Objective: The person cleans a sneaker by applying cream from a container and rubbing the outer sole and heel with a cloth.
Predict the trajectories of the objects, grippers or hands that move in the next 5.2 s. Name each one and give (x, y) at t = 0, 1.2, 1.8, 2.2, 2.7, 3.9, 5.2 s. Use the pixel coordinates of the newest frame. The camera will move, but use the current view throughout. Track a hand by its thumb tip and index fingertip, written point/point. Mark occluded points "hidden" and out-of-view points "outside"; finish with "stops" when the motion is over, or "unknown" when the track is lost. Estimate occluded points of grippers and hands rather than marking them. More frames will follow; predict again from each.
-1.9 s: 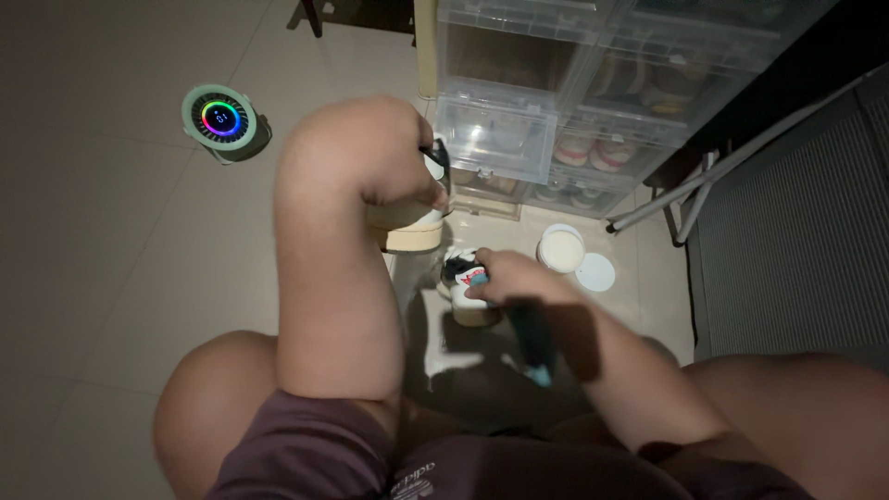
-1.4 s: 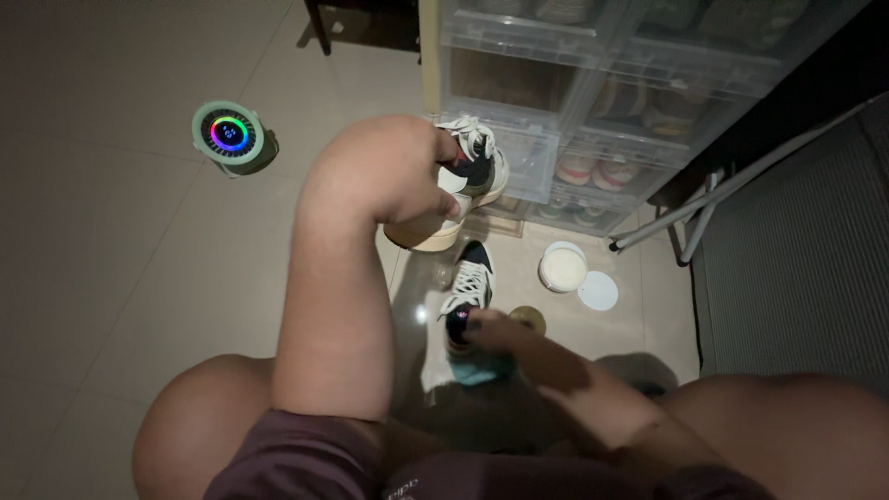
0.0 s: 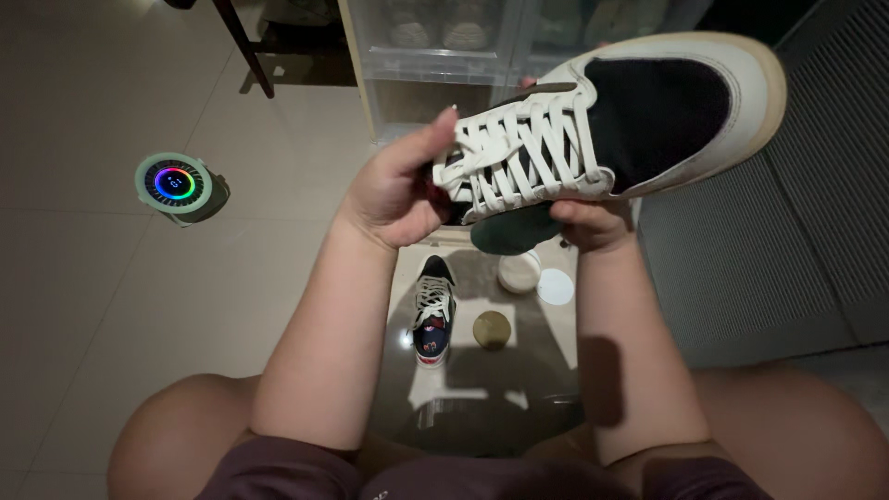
black and white sneaker with olive swoosh: (604, 132) (504, 147) (519, 142) (502, 147) (494, 140) (507, 142) (490, 140)
teal cloth: (514, 229) (551, 245) (575, 261) (561, 312) (520, 302) (530, 334) (532, 322)
round jar of white cream: (518, 272) (518, 272) (518, 272) (518, 272) (532, 254) (529, 257) (519, 259)
left hand: (442, 113)/(495, 127) (527, 220)/(538, 185) (541, 188)/(543, 170) (531, 190)/(530, 176) (523, 185)/(523, 170) (533, 197)/(526, 210) (513, 187)/(511, 183)
right hand: (550, 208)/(556, 89) (597, 143)/(609, 99) (585, 233)/(601, 216) (556, 279)/(572, 287) (505, 279)/(513, 267) (510, 293)/(514, 283) (514, 296)/(517, 295)

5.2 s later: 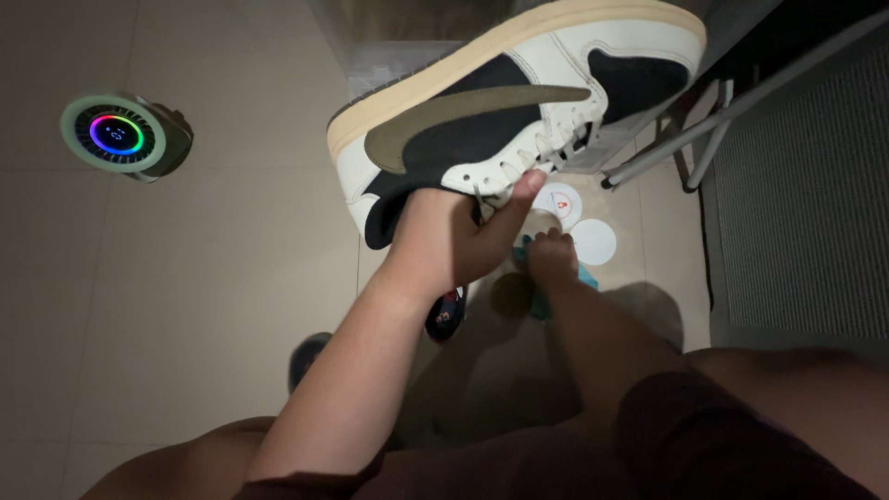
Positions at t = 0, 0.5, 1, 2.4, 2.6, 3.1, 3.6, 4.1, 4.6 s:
black and white sneaker with olive swoosh: (503, 111) (486, 91) (481, 80) (461, 107) (436, 96) (543, 163) (579, 200) (580, 199) (583, 191)
teal cloth: (553, 282) (550, 249) (604, 188) (621, 200) (693, 215) outside outside outside outside
round jar of white cream: (540, 228) (521, 248) (521, 248) (521, 248) hidden hidden hidden hidden hidden
left hand: (536, 183)/(533, 170) (541, 138)/(543, 114) (538, 132)/(535, 121) (582, 187)/(562, 113) (562, 180)/(546, 120) (625, 262)/(637, 206) (704, 319)/(722, 258) (677, 307)/(697, 254) (658, 296)/(670, 250)
right hand: (534, 254)/(537, 252) (563, 221)/(558, 219) (659, 149)/(633, 131) (673, 124)/(661, 92) (754, 127)/(714, 92) outside outside outside outside

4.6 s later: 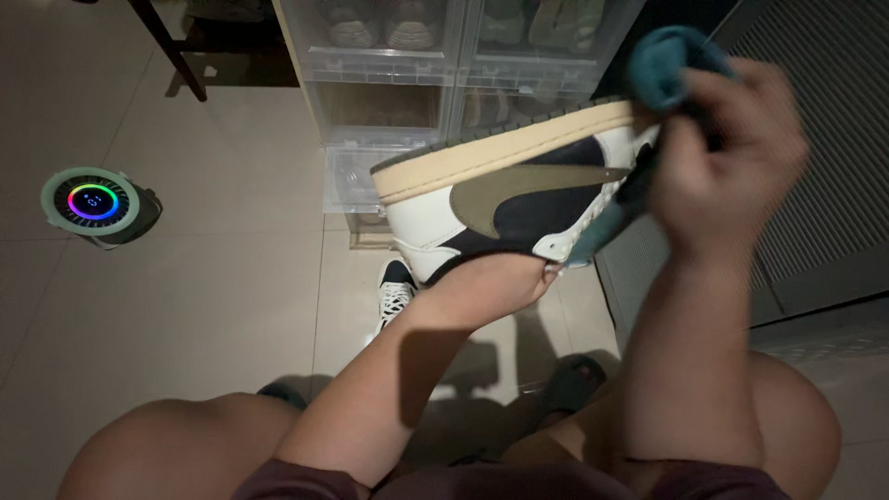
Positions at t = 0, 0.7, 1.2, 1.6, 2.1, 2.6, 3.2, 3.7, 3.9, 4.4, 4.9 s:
black and white sneaker with olive swoosh: (514, 187) (511, 168) (498, 171) (494, 167) (521, 147) (514, 160) (537, 153) (505, 137) (496, 159) (489, 172) (492, 177)
teal cloth: (667, 90) (683, 121) (586, 112) (590, 112) (784, 117) (584, 116) (640, 171) (735, 124) (617, 78) (589, 104) (613, 99)
left hand: (572, 256)/(576, 226) (548, 243)/(556, 216) (550, 242)/(561, 204) (545, 234)/(558, 207) (528, 235)/(545, 213) (543, 238)/(554, 222) (503, 188)/(535, 176) (507, 203)/(519, 169) (520, 214)/(533, 184) (528, 221)/(543, 208) (543, 230)/(557, 196)
right hand: (678, 110)/(660, 83) (710, 99)/(716, 76) (625, 154)/(610, 137) (619, 160)/(602, 145) (819, 115)/(842, 93) (593, 159)/(577, 128) (703, 159)/(679, 138) (776, 100)/(790, 86) (649, 146)/(631, 118) (611, 154)/(593, 133) (631, 146)/(615, 129)

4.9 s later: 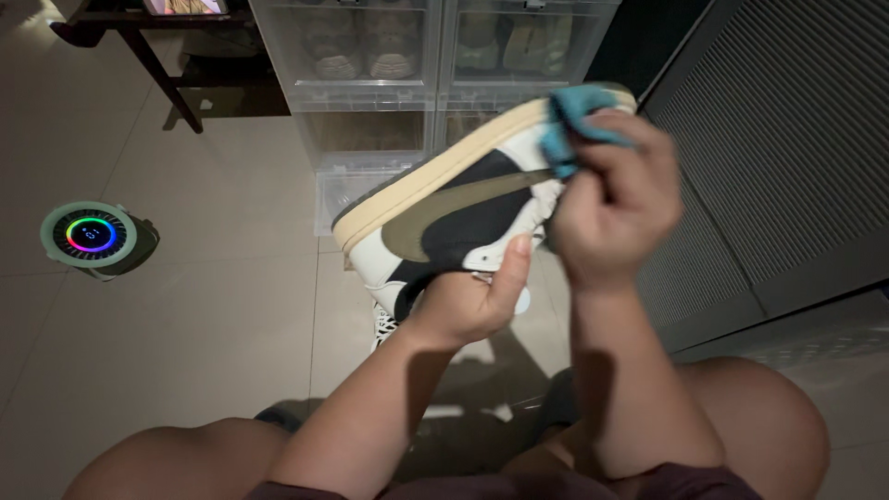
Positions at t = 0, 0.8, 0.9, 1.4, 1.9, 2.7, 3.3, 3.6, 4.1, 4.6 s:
black and white sneaker with olive swoosh: (472, 201) (471, 202) (470, 202) (433, 173) (493, 170) (519, 167) (520, 162) (502, 172) stops
teal cloth: (581, 125) (597, 189) (591, 168) (530, 169) (604, 150) (643, 180) (657, 107) (573, 108) (589, 105) (567, 110)
left hand: (522, 249)/(535, 217) (523, 256)/(532, 223) (522, 252)/(527, 219) (475, 216)/(481, 188) (397, 269)/(395, 229) (408, 187)/(432, 164) (419, 195)/(437, 162) (429, 196)/(437, 165) (426, 196)/(432, 169) (450, 202)/(431, 169)
right hand: (602, 167)/(585, 152) (639, 144)/(623, 123) (626, 152)/(608, 133) (502, 215)/(535, 113) (550, 165)/(612, 146) (681, 127)/(685, 105) (667, 116)/(668, 86) (602, 158)/(594, 125) (606, 148)/(601, 119) (597, 158)/(583, 120)

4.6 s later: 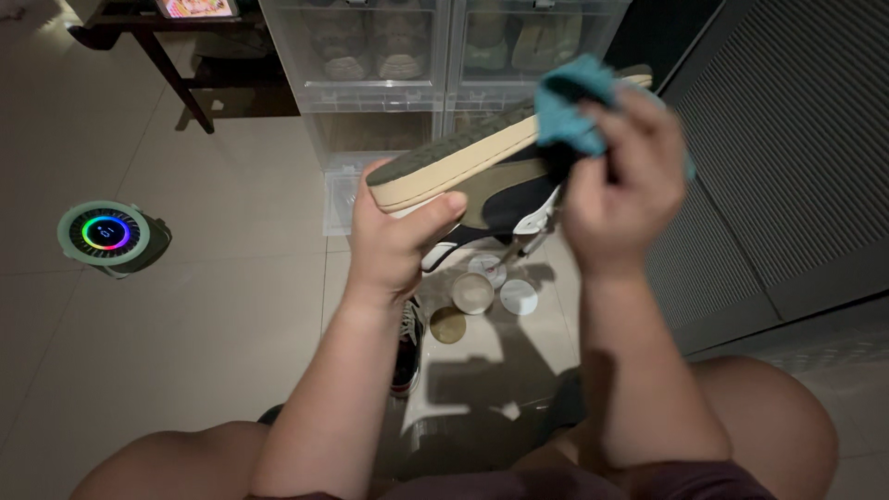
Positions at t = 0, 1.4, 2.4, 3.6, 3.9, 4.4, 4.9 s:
black and white sneaker with olive swoosh: (503, 169) (511, 179) (533, 157) (550, 158) (562, 150) (570, 150) (575, 148)
teal cloth: (576, 104) (610, 123) (681, 94) (694, 102) (724, 101) (744, 107) (731, 107)
left hand: (455, 199)/(436, 166) (459, 194)/(453, 167) (414, 166)/(454, 149) (432, 189)/(476, 162) (423, 175)/(470, 154) stops
right hand: (607, 154)/(593, 115) (626, 113)/(623, 104) (682, 135)/(684, 105) (629, 147)/(645, 180) (670, 144)/(692, 173) (672, 156)/(691, 166) (654, 151)/(669, 174)

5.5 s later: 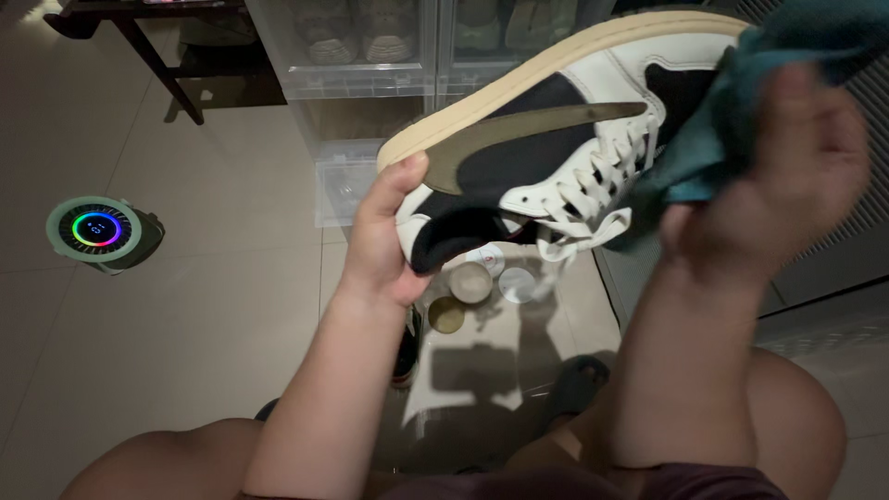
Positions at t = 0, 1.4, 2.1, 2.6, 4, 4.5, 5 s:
black and white sneaker with olive swoosh: (556, 128) (524, 108) (531, 117) (537, 118) (528, 157) (524, 166) (500, 173)
teal cloth: (743, 104) (623, 115) (715, 162) (738, 155) (664, 81) (633, 92) (554, 123)
left hand: (414, 157)/(463, 141) (382, 144)/(428, 112) (369, 151)/(414, 120) (362, 154)/(408, 122) (481, 212)/(471, 161) (499, 214)/(487, 170) (489, 209)/(481, 164)
right hand: (780, 96)/(741, 127) (640, 143)/(638, 125) (794, 129)/(797, 106) (875, 117)/(835, 98) (666, 85)/(667, 49) (636, 108)/(626, 80) (586, 138)/(569, 121)

